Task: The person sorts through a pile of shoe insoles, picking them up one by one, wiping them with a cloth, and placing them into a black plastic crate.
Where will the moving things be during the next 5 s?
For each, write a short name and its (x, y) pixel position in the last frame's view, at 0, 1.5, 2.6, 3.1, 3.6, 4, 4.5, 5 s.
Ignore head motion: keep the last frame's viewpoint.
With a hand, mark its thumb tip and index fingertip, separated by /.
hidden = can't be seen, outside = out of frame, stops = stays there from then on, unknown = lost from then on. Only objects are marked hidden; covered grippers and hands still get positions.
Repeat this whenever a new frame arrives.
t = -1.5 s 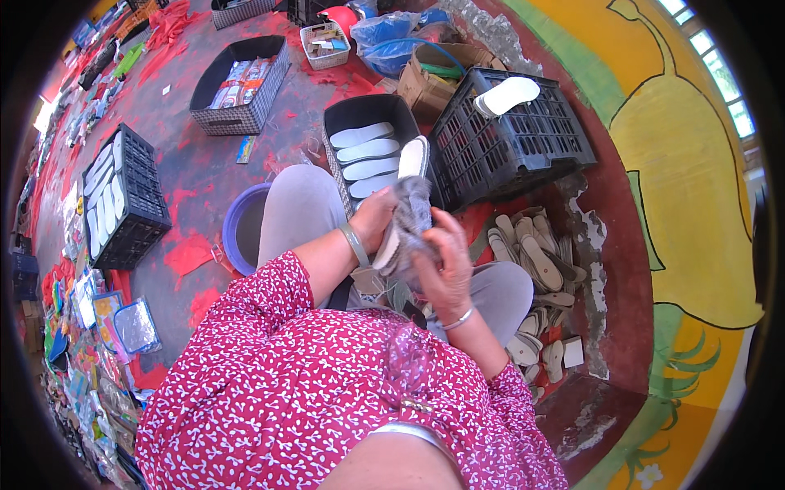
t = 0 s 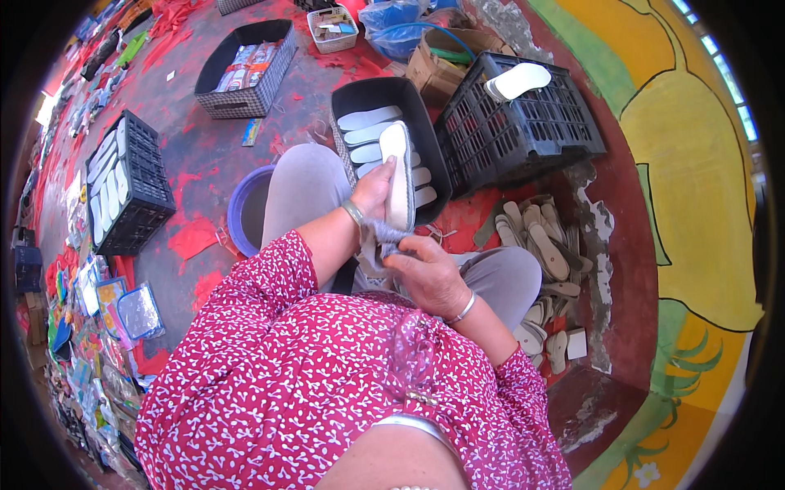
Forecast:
grey cloth: (381, 249) (500, 210) (468, 238) (504, 183) (439, 193) (410, 248) (558, 139) (540, 122)
white insole pair with red logo: (397, 178) (428, 219) (440, 218) (428, 196) (420, 183) (398, 161) (413, 171) (420, 200)
left hand: (393, 157)/(411, 164) (425, 215)/(439, 200) (439, 194)/(447, 205) (428, 172)/(442, 173) (418, 164)/(428, 161) (391, 140)/(400, 141) (408, 152)/(414, 145) (423, 178)/(434, 180)
right hand: (408, 268)/(394, 256) (510, 193)/(512, 182) (481, 187)/(468, 177) (528, 172)/(525, 155) (446, 201)/(436, 185) (411, 272)/(395, 266) (573, 135)/(576, 118) (453, 202)/(437, 181)

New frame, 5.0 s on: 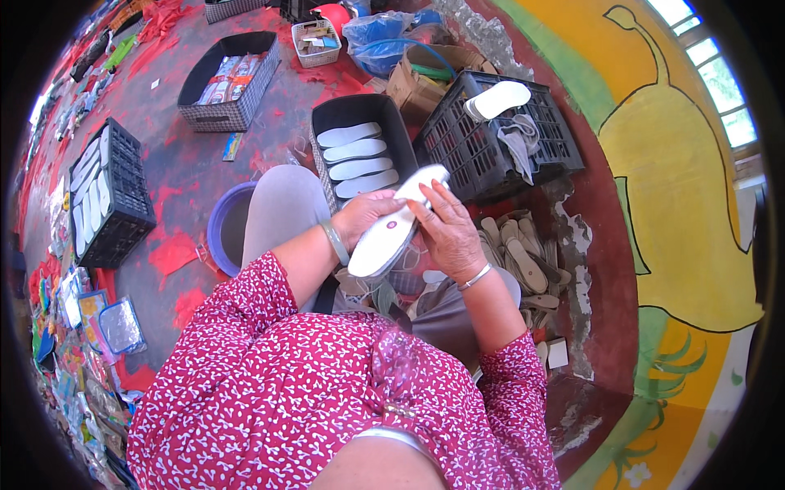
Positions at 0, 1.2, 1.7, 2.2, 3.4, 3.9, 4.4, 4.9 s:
white insole pair with red logo: (397, 222) (406, 255) (404, 252) (406, 249) (413, 250) (413, 249) (415, 251) (403, 223)
left hand: (401, 200)/(411, 200) (416, 244)/(424, 222) (413, 241)/(419, 215) (413, 243)/(421, 210) (418, 252)/(428, 219) (420, 247)/(429, 221) (424, 244)/(430, 227) (404, 204)/(410, 197)
right hand: (431, 223)/(415, 203) (453, 204)/(452, 192) (446, 214)/(447, 207) (449, 216)/(451, 209) (462, 214)/(461, 207) (461, 215)/(463, 205) (465, 213)/(470, 207) (430, 205)/(418, 198)

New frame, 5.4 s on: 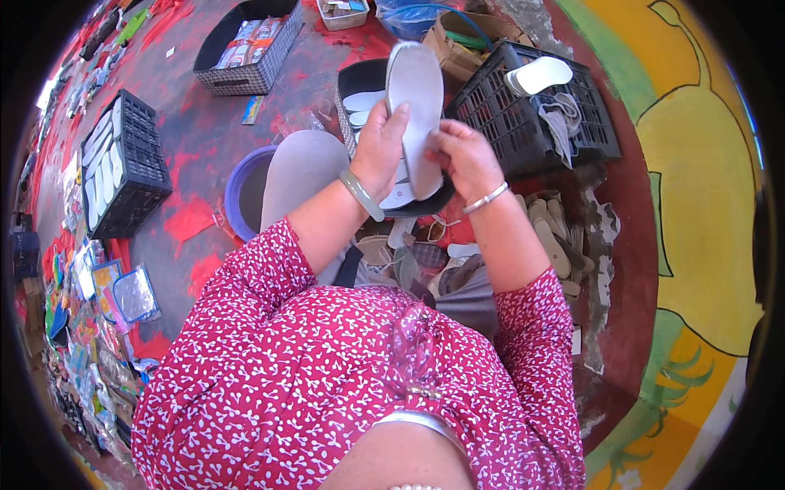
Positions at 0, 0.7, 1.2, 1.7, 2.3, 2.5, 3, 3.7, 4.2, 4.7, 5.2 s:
white insole pair with red logo: (416, 116) (403, 126) (389, 106) (395, 124) (392, 121) (392, 125) (408, 124) stops
white insole: (541, 75) (541, 75) (541, 75) (541, 75) (541, 75) (541, 75) (541, 75) (541, 75) (541, 75) (543, 75) (562, 76)
left hand: (402, 104)/(409, 96) (339, 73)/(351, 68) (345, 86)/(361, 76) (348, 93)/(365, 84) (351, 94)/(369, 85) (351, 94)/(368, 85) (352, 96)/(368, 87) (359, 92)/(371, 92) (412, 100)/(419, 104) (418, 114)/(424, 119) (420, 114)/(426, 119)
right hand: (436, 132)/(431, 127) (419, 157)/(414, 154) (408, 139)/(403, 137) (405, 156)/(395, 157) (398, 153)/(398, 151) (396, 155)/(395, 153) (385, 161)/(408, 146) (382, 165)/(391, 158) (534, 97)/(505, 98) (513, 84)/(534, 84) (535, 89)/(543, 93)

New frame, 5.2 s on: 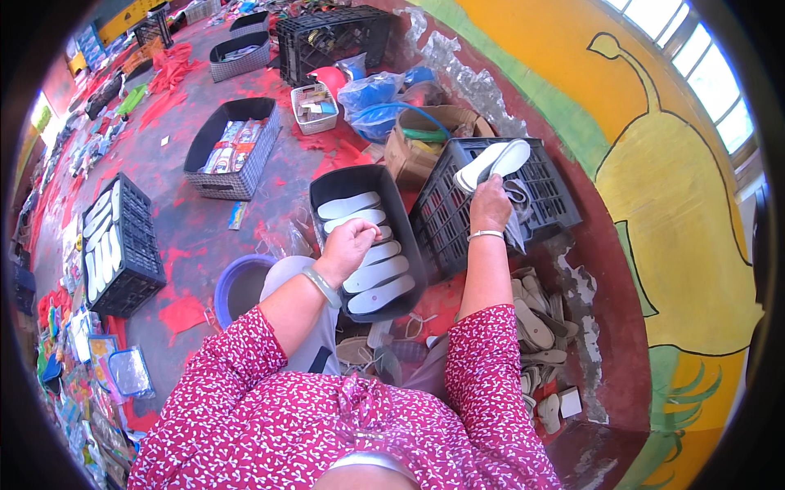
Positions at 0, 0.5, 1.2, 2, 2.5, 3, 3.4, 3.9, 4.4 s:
white insole: (508, 160) (515, 178) (536, 176) (366, 226) (389, 236) (435, 257) (414, 280) (435, 264) (440, 237)
left hand: (374, 230)/(380, 233) (373, 228)/(378, 231) (378, 228)/(383, 230) (369, 196)/(391, 204) (402, 238)/(412, 231) (422, 283)/(439, 261) (419, 293)/(434, 284) (409, 275)/(425, 268) (392, 226)/(394, 226)
right hand: (484, 180)/(492, 182) (521, 197)/(523, 193) (529, 191)/(526, 188) (361, 300)/(376, 249) (402, 262)/(438, 223) (442, 236)/(453, 224) (472, 228)/(453, 234) (492, 231)/(486, 225) (497, 232)/(494, 226)

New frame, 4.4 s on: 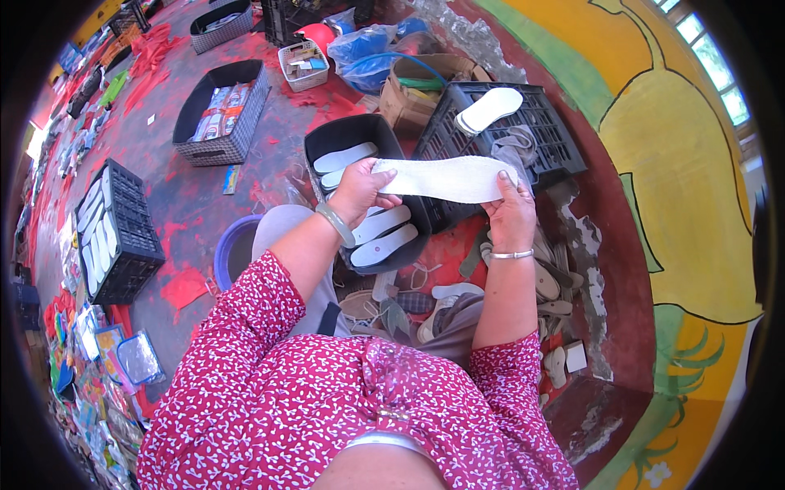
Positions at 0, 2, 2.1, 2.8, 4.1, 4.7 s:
white insole: (444, 179) (439, 182) (434, 178) (350, 241) (355, 191) (355, 188)
left hand: (393, 170)/(396, 170) (420, 191)/(423, 192) (417, 191)/(420, 190) (376, 246)/(372, 241) (359, 261)/(361, 252) (358, 263)/(362, 248)
right hand: (503, 173)/(500, 168) (474, 177)/(466, 173) (471, 179)/(463, 174) (389, 271)/(388, 225) (369, 212)/(368, 208) (365, 221)/(370, 207)

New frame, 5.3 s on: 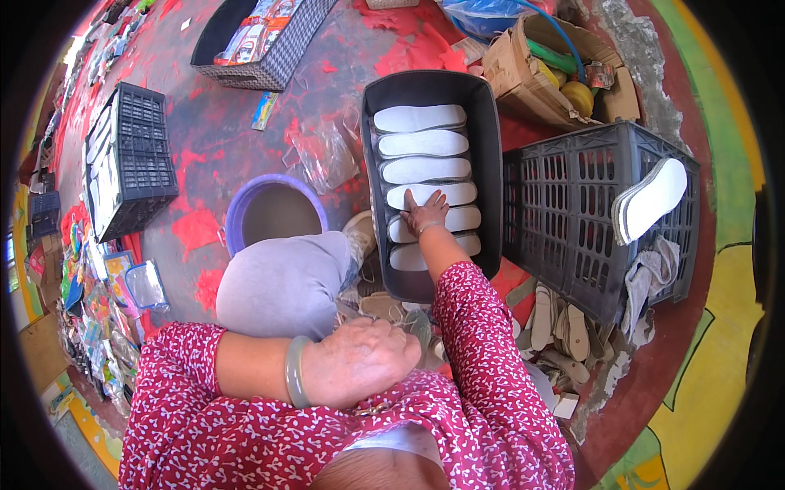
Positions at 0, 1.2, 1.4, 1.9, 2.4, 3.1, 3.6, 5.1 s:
white insole: (653, 200) (655, 194) (653, 184) (654, 184) (655, 185) (621, 288) (482, 305) (512, 315)
left hand: (386, 368)/(403, 345) (429, 330)/(428, 308) (438, 328)/(436, 306) (439, 329)/(437, 307) (441, 330)/(438, 309) (507, 265)/(509, 262) (499, 304)/(522, 278) (484, 334)/(507, 309)
right hand: (405, 212)/(412, 190) (625, 203)/(657, 196) (607, 194)/(632, 193) (628, 192)/(632, 199) (633, 197)/(637, 196) (605, 357)/(630, 343) (526, 338)/(542, 307) (611, 320)/(593, 311)

